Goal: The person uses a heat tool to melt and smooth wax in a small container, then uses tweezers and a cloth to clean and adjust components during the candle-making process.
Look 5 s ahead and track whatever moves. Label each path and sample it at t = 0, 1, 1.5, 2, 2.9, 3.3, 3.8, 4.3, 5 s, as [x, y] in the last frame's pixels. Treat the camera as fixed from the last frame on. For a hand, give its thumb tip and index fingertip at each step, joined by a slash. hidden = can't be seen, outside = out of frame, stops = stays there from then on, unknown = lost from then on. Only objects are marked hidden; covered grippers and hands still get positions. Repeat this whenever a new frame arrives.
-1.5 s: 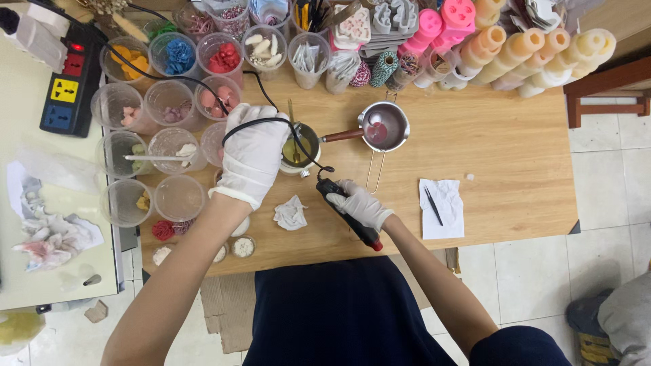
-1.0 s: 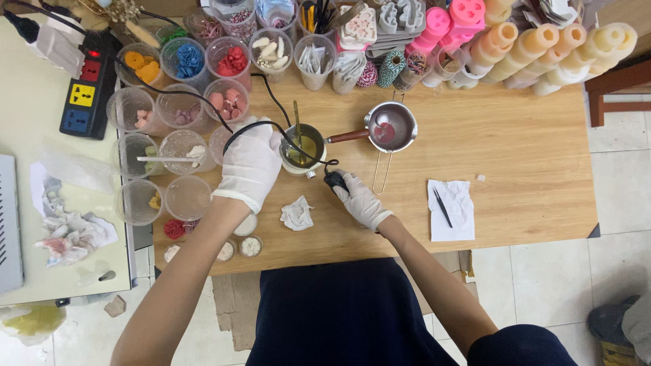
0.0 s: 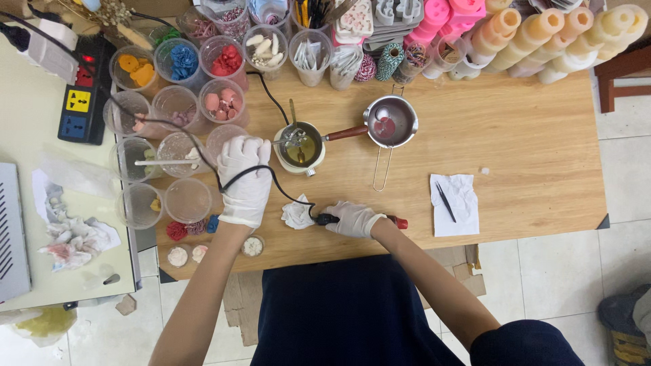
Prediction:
metal whisk beater: [280, 141] [291, 143] hidden hidden [281, 139] [280, 135] [278, 131] [276, 126] [280, 134]
crumpled white tissue: [297, 213] [319, 194] [298, 145] [276, 141] [290, 141] [287, 137] [289, 137] [347, 147] [331, 165]
left hand: [268, 144]/[262, 145] [271, 146]/[265, 146] [275, 148]/[271, 146] [275, 141]/[270, 141] [271, 133]/[265, 139] [275, 125]/[268, 132] [277, 122]/[271, 128] [251, 121]/[249, 129] [236, 149]/[245, 160]
right hand: [329, 226]/[325, 213] [326, 193]/[329, 191] [317, 131]/[325, 123] [284, 148]/[283, 135] [286, 148]/[287, 136] [280, 140]/[285, 132] [286, 138]/[288, 130] [338, 146]/[344, 136] [334, 165]/[329, 162]

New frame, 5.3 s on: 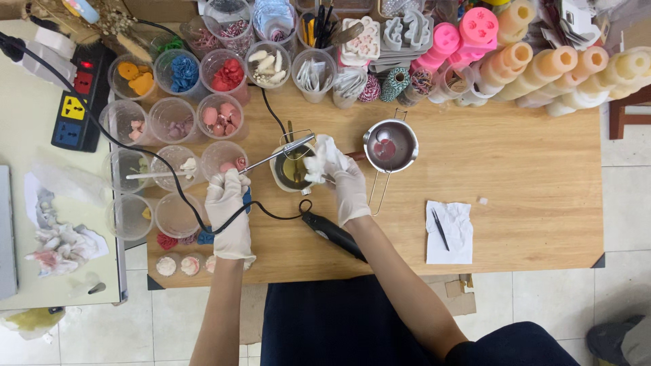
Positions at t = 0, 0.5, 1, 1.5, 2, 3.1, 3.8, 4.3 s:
metal whisk beater: [278, 155] [279, 155] [285, 159] [289, 165] [302, 166] [317, 241] [285, 249] [280, 248]
crumpled white tissue: [323, 161] [316, 159] [327, 161] [308, 156] [310, 153] [295, 228] [267, 244] [266, 246]
left hand: [231, 172]/[240, 175] [234, 173]/[242, 179] [236, 174]/[245, 180] [242, 179]/[251, 185] [265, 188]/[269, 190] [246, 214]/[247, 198] [261, 191]/[260, 169] [261, 188]/[262, 169]
right hand: [328, 162]/[330, 156] [320, 155]/[323, 149] [328, 155]/[330, 155] [348, 149]/[318, 139] [313, 160]/[322, 140] [318, 239]/[313, 209] [268, 252]/[274, 239] [290, 255]/[286, 223]

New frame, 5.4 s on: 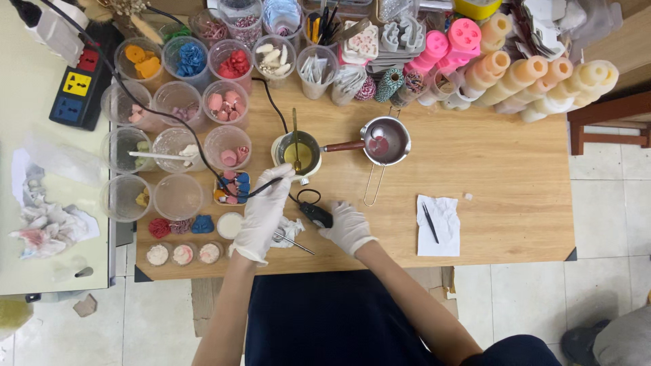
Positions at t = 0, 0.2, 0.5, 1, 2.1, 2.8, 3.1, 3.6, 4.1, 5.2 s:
black heat gun with red nozzle: [332, 223] [334, 226] [353, 237] [336, 53] [318, 46] [313, 46] [314, 54] [327, 40] [334, 40] [329, 56]
left hand: [288, 180]/[291, 170] [277, 180]/[282, 169] [243, 161]/[256, 143] [273, 81]/[277, 47] [258, 40]/[268, 33] [254, 42]/[265, 38] [255, 43]/[267, 44] [253, 43]/[267, 39] [252, 42]/[265, 41] [244, 43]/[259, 38]
right hand: [323, 231]/[334, 205] [318, 225]/[322, 207] [325, 225]/[325, 209] [332, 15]/[338, 8] [304, 16]/[319, 7] [298, 17]/[312, 10] [305, 19]/[321, 7] [322, 7]/[341, 1] outside [333, 17]/[365, 6]

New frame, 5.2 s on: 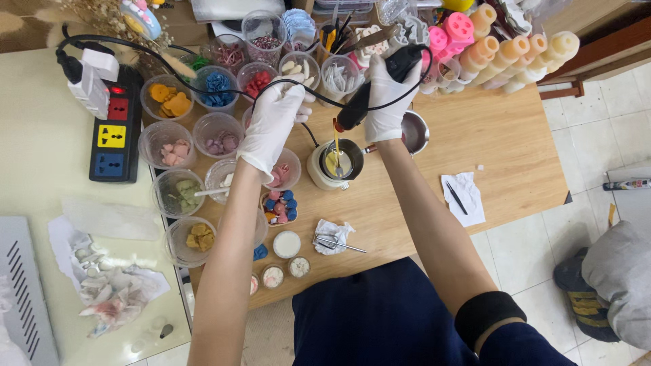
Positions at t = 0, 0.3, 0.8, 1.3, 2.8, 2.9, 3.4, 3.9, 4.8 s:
black heat gun with red nozzle: [374, 89] [367, 96] [371, 97] [373, 108] [374, 93] [372, 95] [368, 95] [363, 101] [379, 82]
left hand: [297, 89]/[304, 81] [296, 92]/[303, 83] [297, 94]/[303, 91] [301, 97]/[308, 94] [296, 96]/[304, 97] [297, 96]/[304, 96] [296, 96]/[302, 95] [293, 99]/[300, 92] [315, 124]/[312, 124]
right hand: [379, 57]/[403, 45] [365, 62]/[384, 50] [369, 71]/[388, 59] [368, 84]/[385, 74] [371, 65]/[389, 55] [369, 65]/[386, 55] [360, 69]/[380, 54] [351, 72]/[367, 68] [376, 51]/[389, 43]

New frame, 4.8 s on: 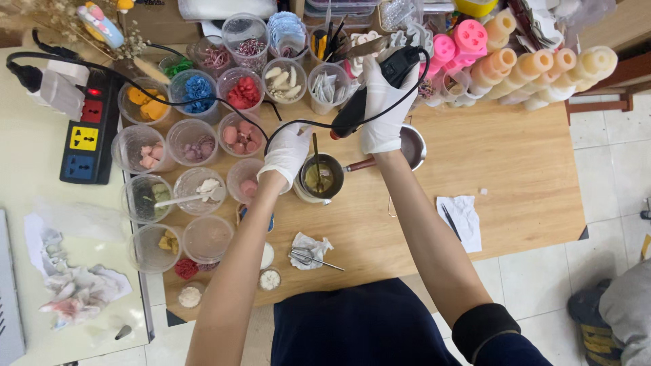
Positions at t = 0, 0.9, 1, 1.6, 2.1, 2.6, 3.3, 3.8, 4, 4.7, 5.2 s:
black heat gun with red nozzle: [371, 94] [367, 86] [372, 84] [357, 135] [362, 114] [372, 97] [384, 226] [382, 253] [376, 249] [414, 287] [616, 234]
gold stirring spoon: [317, 162] [316, 173] [318, 174] [321, 195] [312, 185] [307, 170] [316, 171] stops
left hand: [309, 128]/[307, 128] [312, 138]/[308, 138] [315, 145]/[311, 143] [319, 228]/[327, 213] [314, 209]/[314, 193] [298, 134]/[291, 127] [306, 228]/[296, 193] [306, 275]/[299, 252] [306, 275]/[299, 256] [313, 276]/[311, 269] [473, 235]/[469, 231]
right hand: [369, 59]/[386, 50] [364, 51]/[377, 45] [371, 51]/[383, 45] [344, 111]/[354, 101] [358, 89]/[372, 85] [403, 57]/[388, 63] [364, 226]/[367, 202] [355, 271]/[350, 248] [346, 270]/[344, 254] [397, 295]/[397, 271] [647, 266]/[570, 195]

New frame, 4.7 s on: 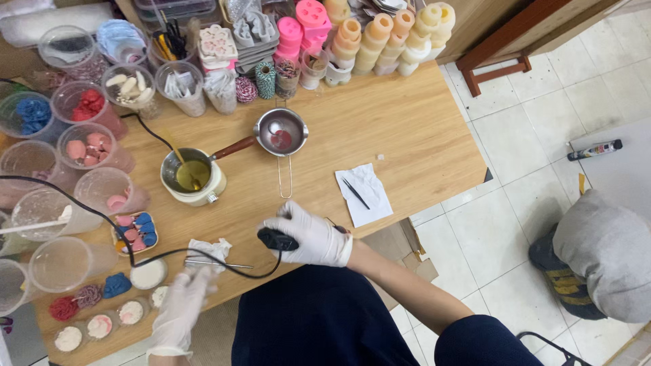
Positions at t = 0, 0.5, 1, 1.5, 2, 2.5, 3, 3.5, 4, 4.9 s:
black heat gun with red nozzle: [290, 240] [321, 79] [304, 46] [292, 41] [176, 57] [142, 78] [136, 87] [140, 89] [142, 84] [136, 90]
black tweezers: [355, 193] [343, 187] [328, 180] [311, 172] [169, 152] [170, 165] [168, 160] [169, 158] stops
flat white paper napkin: [363, 195] [363, 195] [358, 176] [343, 171] stops
left hand: [206, 268]/[209, 263] [374, 184]/[372, 182] [360, 178]/[361, 174] [306, 165]/[303, 158] [132, 143]/[130, 140] [125, 147]/[132, 158] [118, 144]/[126, 155] [119, 142]/[126, 149] [121, 139]/[126, 151] [123, 134]/[128, 149]
right hand: [276, 253]/[263, 227] [323, 87]/[284, 60] [309, 29]/[304, 12] [294, 18]/outside [159, 13]/outside [136, 27]/[146, 27] [132, 37]/[145, 36] [134, 39]/[148, 37] [133, 37]/[149, 34] [111, 55]/[125, 45]

